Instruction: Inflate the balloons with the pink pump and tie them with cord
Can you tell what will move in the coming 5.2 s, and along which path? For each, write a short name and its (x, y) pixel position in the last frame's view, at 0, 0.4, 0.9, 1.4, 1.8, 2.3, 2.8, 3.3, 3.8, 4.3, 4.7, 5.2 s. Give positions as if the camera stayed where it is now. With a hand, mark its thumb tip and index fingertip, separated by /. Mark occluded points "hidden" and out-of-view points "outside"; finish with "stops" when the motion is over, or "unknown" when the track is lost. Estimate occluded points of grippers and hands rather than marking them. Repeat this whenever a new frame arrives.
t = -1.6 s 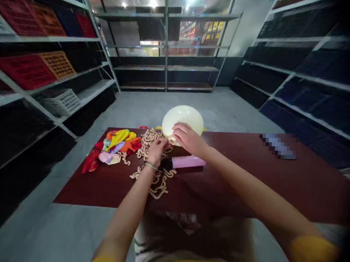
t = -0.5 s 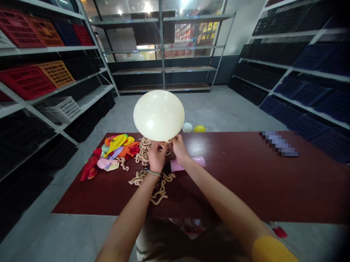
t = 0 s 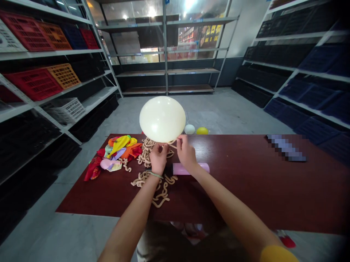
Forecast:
pale yellow balloon: (162, 119) (179, 127) (176, 128) (176, 129) (174, 129) (176, 128) (174, 128) (174, 128) (172, 127) (168, 128) (170, 127) (171, 128)
tan curly balloon tie: (167, 146) (169, 145) (174, 148) (178, 150) (177, 148) (174, 145) (173, 145) (173, 144) (170, 146) (171, 148) stops
left hand: (167, 144)/(166, 146) (167, 144)/(168, 146) (173, 150)/(177, 147) (178, 150)/(179, 155) (179, 155)/(178, 156) (172, 147)/(175, 155) (172, 147)/(174, 156) (174, 147)/(175, 150) (175, 148)/(174, 150) (175, 152)/(174, 152) (171, 148)/(168, 148) (174, 149)/(171, 149)
right hand: (177, 140)/(176, 140) (173, 144)/(171, 145) (183, 141)/(180, 141) (181, 142)/(183, 143) (179, 146)/(181, 145) (180, 144)/(175, 143) (179, 148)/(175, 149) (182, 144)/(181, 145) (183, 143)/(180, 147) (177, 148)/(175, 150) stops

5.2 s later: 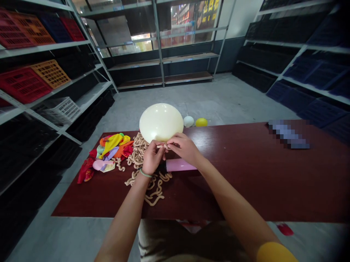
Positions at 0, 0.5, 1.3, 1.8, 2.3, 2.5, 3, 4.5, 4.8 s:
pale yellow balloon: (161, 124) (164, 123) (167, 122) (167, 122) (171, 119) (174, 114) (165, 125) stops
pink balloon: (98, 165) (98, 165) (98, 165) (98, 165) (98, 165) (98, 165) (98, 165) (138, 145) (148, 139)
tan curly balloon tie: (163, 146) (162, 147) (162, 144) (160, 143) (162, 133) (162, 120) hidden hidden hidden
left hand: (165, 146)/(163, 145) (161, 143)/(159, 144) (162, 144)/(162, 146) (160, 143)/(160, 143) (162, 143)/(160, 136) (162, 144)/(155, 128) (155, 138)/(156, 137) (134, 146)/(136, 145) (148, 136)/(149, 134)
right hand: (168, 145)/(167, 146) (173, 144)/(171, 146) (170, 143)/(172, 145) (172, 143)/(173, 145) (172, 145)/(174, 143) (172, 145)/(173, 145) (168, 148)/(169, 149) (166, 167)/(164, 160) (180, 169)/(173, 157)

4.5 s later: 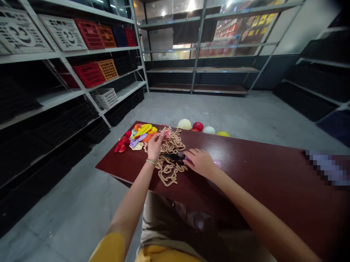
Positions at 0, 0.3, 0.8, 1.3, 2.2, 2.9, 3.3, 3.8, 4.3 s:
pink balloon: (166, 135) (174, 132) (174, 132) (175, 132) (172, 133) (171, 134) (171, 135) (164, 137) (146, 124)
pink hand pump: (191, 159) (195, 161) (206, 152) (205, 153) (202, 153) (199, 153) (199, 152) (195, 154) (202, 153)
left hand: (163, 134)/(164, 135) (175, 130)/(176, 129) (173, 131)/(174, 129) (175, 131)/(175, 131) (178, 133)/(172, 134) (176, 132)/(177, 128) (177, 133)/(180, 136) (169, 132)/(176, 132) (156, 123)/(163, 122)
right hand: (185, 160)/(184, 154) (196, 166)/(192, 153) (206, 157)/(207, 145) (205, 157)/(205, 145) (203, 158)/(203, 146) (200, 158)/(201, 146) (200, 158)/(200, 146) (197, 160)/(197, 148) (206, 159)/(206, 150)

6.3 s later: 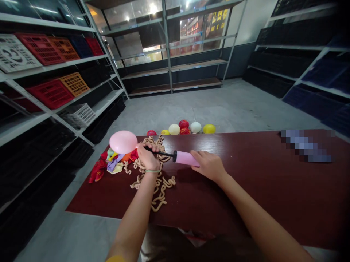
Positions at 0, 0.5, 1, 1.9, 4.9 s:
pink balloon: (123, 142) (135, 141) (111, 152) (117, 148) hidden
left hand: (145, 143)/(145, 146) (155, 143)/(158, 148) (137, 146)/(139, 150) (142, 145)/(146, 150) unknown

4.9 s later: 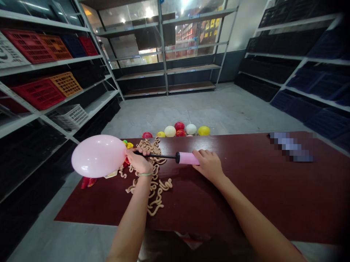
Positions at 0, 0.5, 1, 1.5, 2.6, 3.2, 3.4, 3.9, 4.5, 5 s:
pink balloon: hidden (118, 144) (107, 157) (112, 156) (92, 166) (108, 148) (95, 159) (114, 146) (91, 131) (156, 124)
pink hand pump: (188, 158) (181, 161) (183, 160) (184, 158) (186, 159) (182, 159) (186, 158) (180, 162) (183, 161) (173, 171)
right hand: (194, 162)/(193, 153) (188, 166)/(186, 155) (188, 165)/(187, 155) (191, 163)/(189, 152) (193, 162)/(190, 152) (190, 163)/(187, 153) (193, 162)/(190, 151) (185, 168)/(184, 156) (186, 165)/(187, 154) (179, 175)/(175, 161)

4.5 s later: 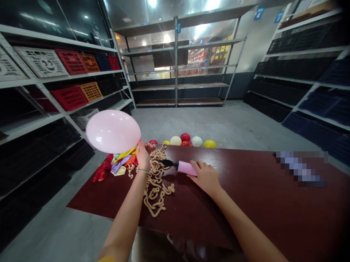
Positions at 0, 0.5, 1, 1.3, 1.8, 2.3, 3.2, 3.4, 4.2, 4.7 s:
pink balloon: (113, 132) (165, 132) (180, 142) (183, 141) (187, 145) (187, 141) (191, 148) (193, 149) (190, 149) (188, 150)
pink hand pump: (186, 168) (177, 176) (180, 176) stops
tan curly balloon tie: hidden hidden hidden hidden hidden hidden (169, 190) (175, 188) (185, 163) (190, 163)
left hand: (144, 141)/(147, 148) (167, 154)/(166, 163) (174, 160)/(172, 165) (175, 163)/(173, 166) (174, 160)/(173, 166) (169, 154)/(169, 161) (174, 156)/(172, 161) (175, 157)/(173, 162) stops
right hand: (190, 174)/(191, 163) (182, 182)/(179, 168) (194, 168)/(186, 160) (180, 163)/(167, 155) (176, 160)/(169, 151) (180, 155)/(170, 147) (174, 191)/(173, 189) (176, 184)/(174, 184) (187, 161)/(182, 161) (180, 154)/(182, 155)

